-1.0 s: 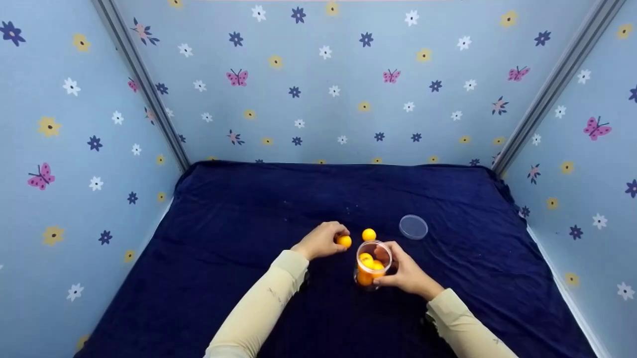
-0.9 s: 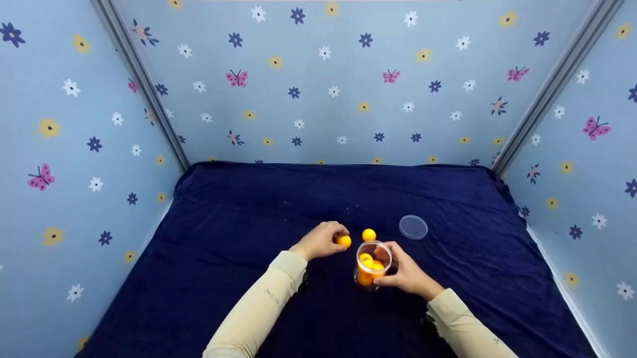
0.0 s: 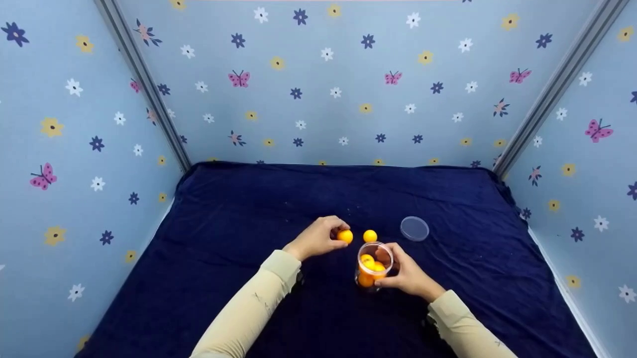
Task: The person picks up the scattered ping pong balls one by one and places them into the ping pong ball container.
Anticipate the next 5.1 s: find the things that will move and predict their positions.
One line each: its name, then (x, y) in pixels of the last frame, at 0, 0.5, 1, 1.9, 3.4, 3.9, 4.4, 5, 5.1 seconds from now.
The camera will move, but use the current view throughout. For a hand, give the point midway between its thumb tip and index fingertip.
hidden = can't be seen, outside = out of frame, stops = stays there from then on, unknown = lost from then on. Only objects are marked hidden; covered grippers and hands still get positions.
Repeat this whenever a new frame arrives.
orange ping pong ball: (345, 237) (352, 237) (365, 240) (376, 251) (379, 256) stops
left hand: (341, 233) (348, 233) (360, 235) (371, 248) (362, 250) (366, 257) stops
right hand: (369, 261) (370, 262) (369, 261) (368, 261) (379, 253) (382, 246) (382, 237) (378, 230) (376, 229)

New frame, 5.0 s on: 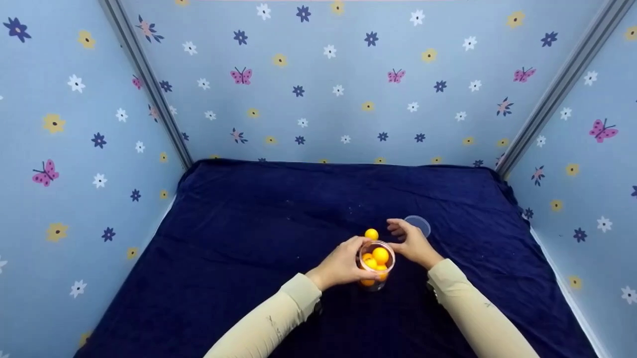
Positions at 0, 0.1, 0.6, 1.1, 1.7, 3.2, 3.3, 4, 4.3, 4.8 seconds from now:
orange ping pong ball: (371, 235) (371, 235) (371, 235) (371, 235) (373, 233) (382, 223) (383, 223) (387, 228) (387, 232) (387, 243)
right hand: (379, 228) (378, 228) (371, 228) (365, 229) (365, 227) (376, 218) (376, 218) (379, 222) (379, 228) (380, 240)

